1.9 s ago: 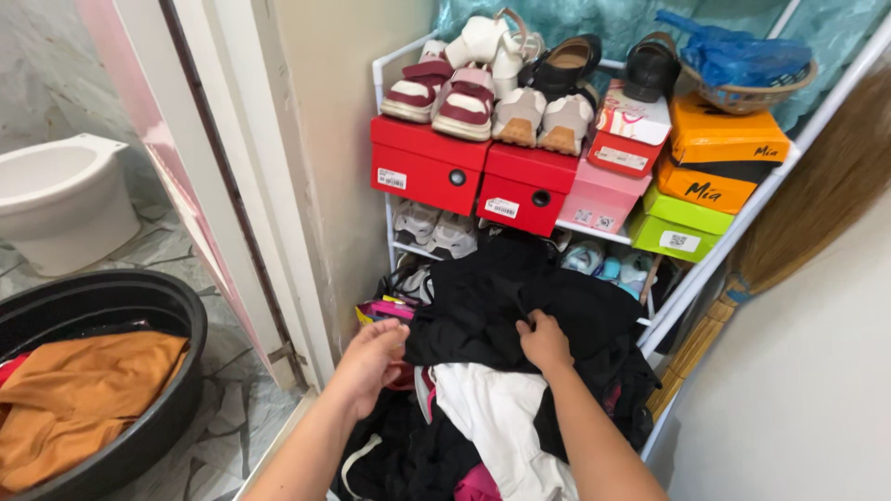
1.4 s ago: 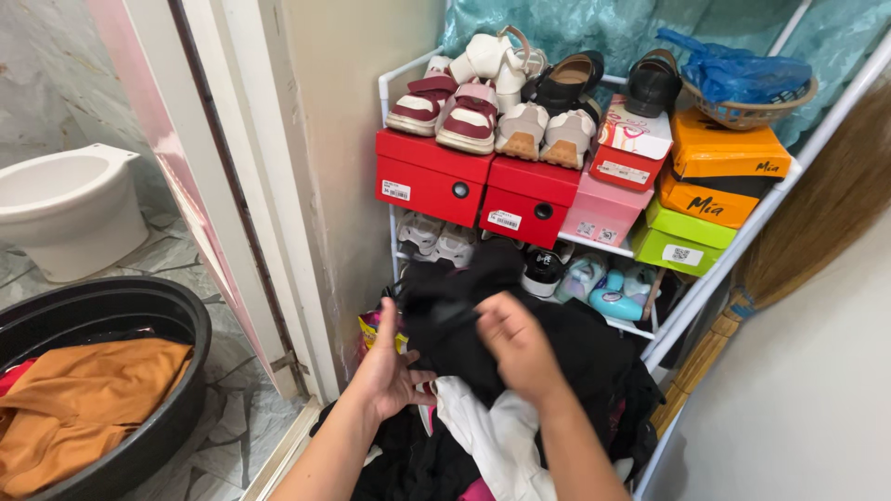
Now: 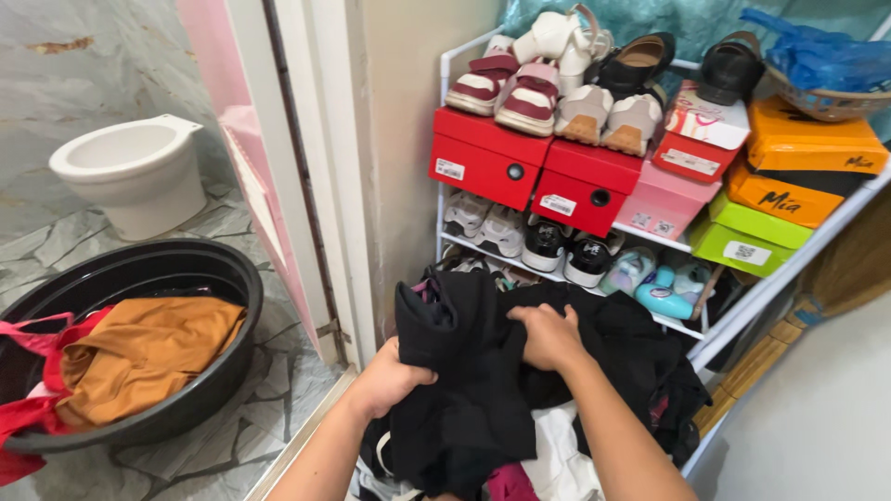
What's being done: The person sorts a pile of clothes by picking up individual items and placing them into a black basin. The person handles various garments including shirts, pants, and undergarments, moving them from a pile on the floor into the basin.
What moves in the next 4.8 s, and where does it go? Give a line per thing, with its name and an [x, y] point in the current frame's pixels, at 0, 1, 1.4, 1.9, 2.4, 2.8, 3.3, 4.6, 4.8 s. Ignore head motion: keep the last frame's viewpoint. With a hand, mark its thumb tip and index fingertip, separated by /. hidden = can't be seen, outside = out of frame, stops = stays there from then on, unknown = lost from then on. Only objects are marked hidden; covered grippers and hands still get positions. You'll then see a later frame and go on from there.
black garment: [457, 383] [361, 374] [369, 423] [138, 286] [180, 321] [180, 321] [180, 321] hidden hidden
small black garment: [585, 320] [585, 320] [585, 320] [585, 320] [525, 318] [548, 333] [544, 374] [184, 338] [184, 338]
white garment: [560, 452] [560, 452] [560, 452] [560, 452] [560, 452] [560, 452] [560, 452] [560, 452] [548, 416]
left hand: [433, 382]/[441, 351] [317, 315]/[314, 294] [331, 452]/[334, 414] [19, 396]/outside [355, 321]/[344, 304] [497, 371]/[491, 357] [523, 358]/[514, 316] [352, 360]/[337, 351] [447, 365]/[447, 356]
right hand: [529, 351]/[510, 309] [431, 359]/[423, 315] [372, 385]/[354, 401] [99, 204]/[147, 171] [511, 356]/[531, 331] [612, 372]/[615, 374] [558, 379]/[551, 386] [497, 327]/[501, 314] [565, 394]/[594, 364]

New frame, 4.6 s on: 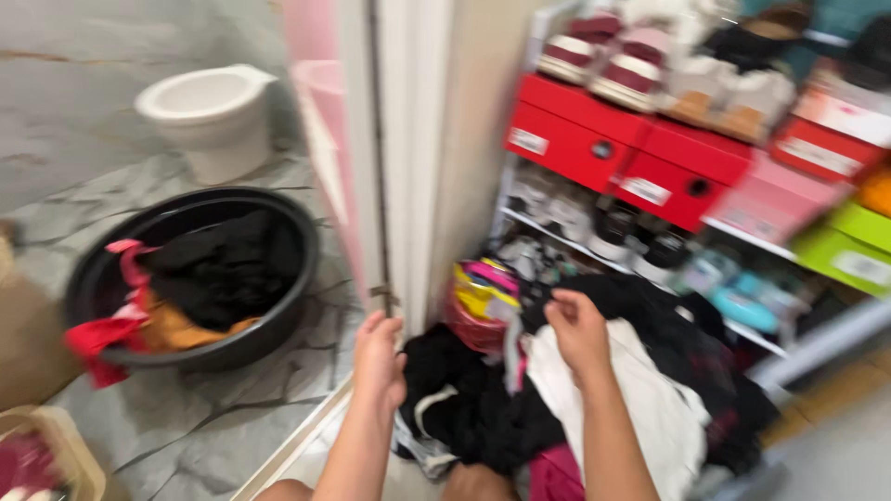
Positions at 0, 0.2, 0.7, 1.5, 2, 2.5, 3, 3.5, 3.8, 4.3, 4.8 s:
white garment: [633, 404] [588, 401] [611, 405] [685, 359] [642, 366] [400, 357] [219, 225] [228, 265] stops
dark gray denim garment: [640, 306] [640, 306] [640, 306] [640, 306] [640, 306] [640, 306] [640, 306] [640, 306] [627, 324] [727, 294] [546, 288]
left hand: [396, 321]/[381, 311] [490, 337]/[489, 328] [605, 362]/[559, 331] [592, 302]/[587, 292] [589, 377]/[589, 360] [415, 322]/[411, 308] [231, 150]/[184, 167] [536, 376]/[512, 337] [541, 375]/[523, 341] [566, 352]/[538, 299] [463, 289]/[507, 274]
right hand: [546, 305]/[551, 292] [609, 381]/[643, 354] [589, 448]/[635, 369] [752, 390]/[716, 367] [716, 338]/[667, 327] [419, 385]/[406, 326] [482, 319]/[469, 299] [557, 370]/[588, 348] [573, 332]/[596, 328] [849, 264]/[792, 237] [578, 239]/[565, 239]

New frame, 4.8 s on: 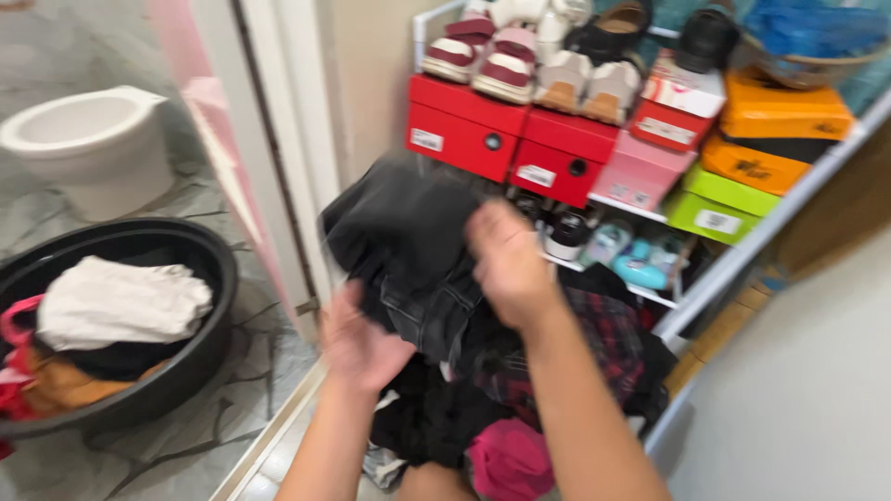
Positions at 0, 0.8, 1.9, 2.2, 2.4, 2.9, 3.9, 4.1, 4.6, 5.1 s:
dark gray denim garment: [411, 257] [14, 301] hidden hidden hidden hidden hidden [76, 309] stops
red and navy plaid garment: [592, 341] [592, 341] [667, 309] [679, 312] [664, 313] [613, 325] [585, 355] [551, 347] stops
bright pink garment: [511, 462] [511, 462] [532, 417] [518, 409] [540, 421] [513, 415] [399, 228] [372, 238] [303, 330] [102, 260]
cream printed garment: hidden hidden [589, 325] [597, 316] [584, 321] [554, 321] [525, 344] [479, 314] stops
left hand: [363, 281]/[408, 262] [199, 259]/[188, 256] [509, 327]/[502, 309] [525, 413]/[501, 323] [510, 449]/[527, 395] [499, 383]/[496, 370] [338, 50]/[357, 49] [292, 103]/[298, 104] [230, 328]/[208, 318] [11, 274]/outside
right hand: [459, 218]/[450, 220] [442, 321]/[445, 291] [678, 310]/[685, 285] [690, 295]/[699, 276] [672, 298]/[677, 285] [629, 309]/[639, 294] [571, 339]/[587, 313] [487, 343]/[496, 259] [290, 342]/[299, 321] [370, 322]/[366, 309]

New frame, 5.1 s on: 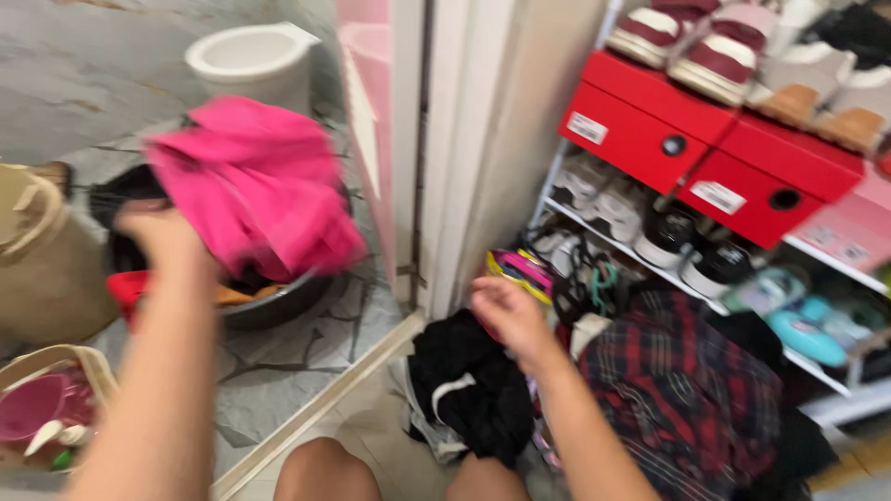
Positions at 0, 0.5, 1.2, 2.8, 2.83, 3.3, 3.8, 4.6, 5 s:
bright pink garment: [258, 188] [274, 236] stops
cream printed garment: [588, 331] [588, 331] [588, 331] [588, 331] [588, 331] [588, 331] [588, 331] [588, 331] [628, 353]
brown garment: hidden hidden hidden [692, 404] [700, 398] [786, 369] [647, 309] [347, 300] [249, 269]
left hand: [192, 188]/[171, 185] [555, 389]/[537, 338] [570, 426]/[559, 362] [563, 421]/[555, 356] [563, 421]/[555, 356] [600, 455]/[571, 356] [512, 194]/[554, 186] [270, 275]/[312, 262] [342, 218]/[340, 238]
right hand: [481, 307]/[478, 293] [565, 393]/[592, 353] [620, 376]/[627, 363] [768, 293]/[737, 303] [780, 287]/[748, 296] outside [757, 174]/[884, 63] [401, 292]/[388, 263] [588, 267]/[609, 241]

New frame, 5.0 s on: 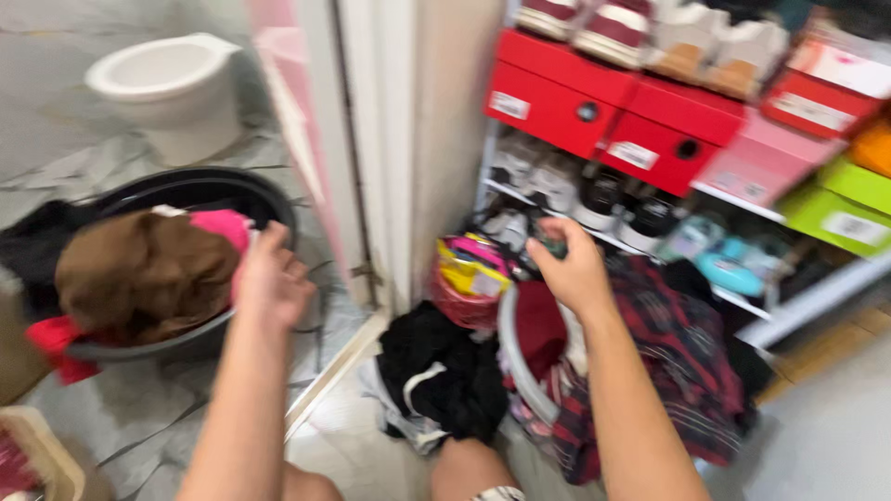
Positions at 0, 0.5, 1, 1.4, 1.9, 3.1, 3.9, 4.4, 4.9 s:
red and navy plaid garment: [668, 355] [670, 365] [789, 392] [680, 306] [624, 335] [569, 258] stops
cream printed garment: [597, 322] [615, 332] [681, 351] hidden hidden hidden hidden hidden hidden
black garment with white stitching: [745, 373] [745, 373] [745, 373] [745, 373] [719, 372] [631, 340] [667, 305] [640, 319] [638, 317]
left hand: [277, 226]/[279, 246] [567, 383]/[560, 337] [580, 388]/[547, 348] [643, 340]/[581, 288] [582, 369]/[542, 311] [538, 327]/[535, 315] [621, 353]/[599, 307] [588, 365]/[576, 308] [583, 364]/[570, 309]
right hand: [523, 238]/[539, 211] [667, 382]/[684, 339] [781, 384]/[792, 356] [599, 327]/[623, 283] [702, 387]/[737, 376] [693, 384]/[704, 384] [528, 345]/[522, 317] [679, 399]/[696, 370] [710, 353]/[717, 341]

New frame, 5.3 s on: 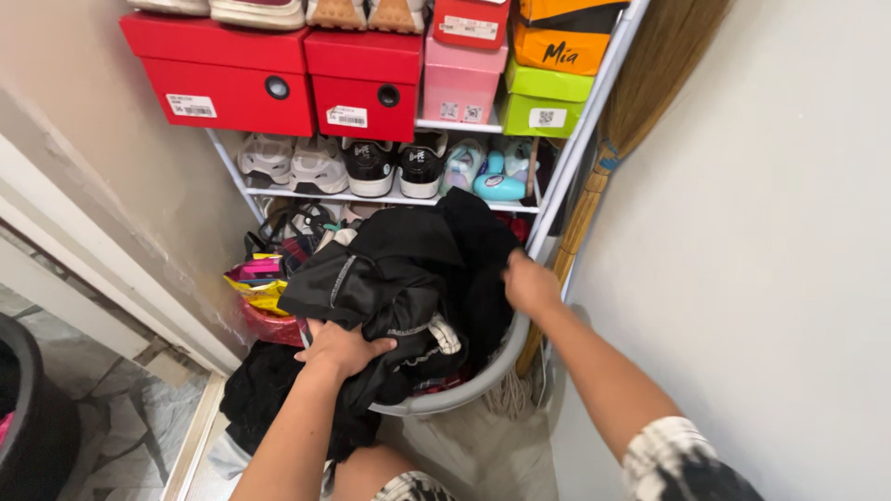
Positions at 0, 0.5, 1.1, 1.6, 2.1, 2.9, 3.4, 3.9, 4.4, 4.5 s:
black garment with white stitching: [373, 299] [355, 311] [341, 392] stops
black T-shirt with green label: [484, 264] [389, 149] [435, 198] [248, 485] [319, 350] [299, 353] outside outside outside outside
left hand: [398, 349]/[367, 297] [391, 346]/[369, 290] [419, 306]/[389, 255] [331, 200]/[342, 188] [289, 249]/[280, 180] [394, 201]/[284, 93] outside [8, 388]/[39, 341] outside [155, 292]/[92, 283]
right hand: [505, 276]/[513, 266] outside outside [388, 145]/[427, 84] [467, 189]/[468, 162] [385, 231]/[372, 105] [322, 104]/[306, 110] [87, 320]/[69, 323] [297, 237]/[289, 230] [330, 270]/[329, 232]

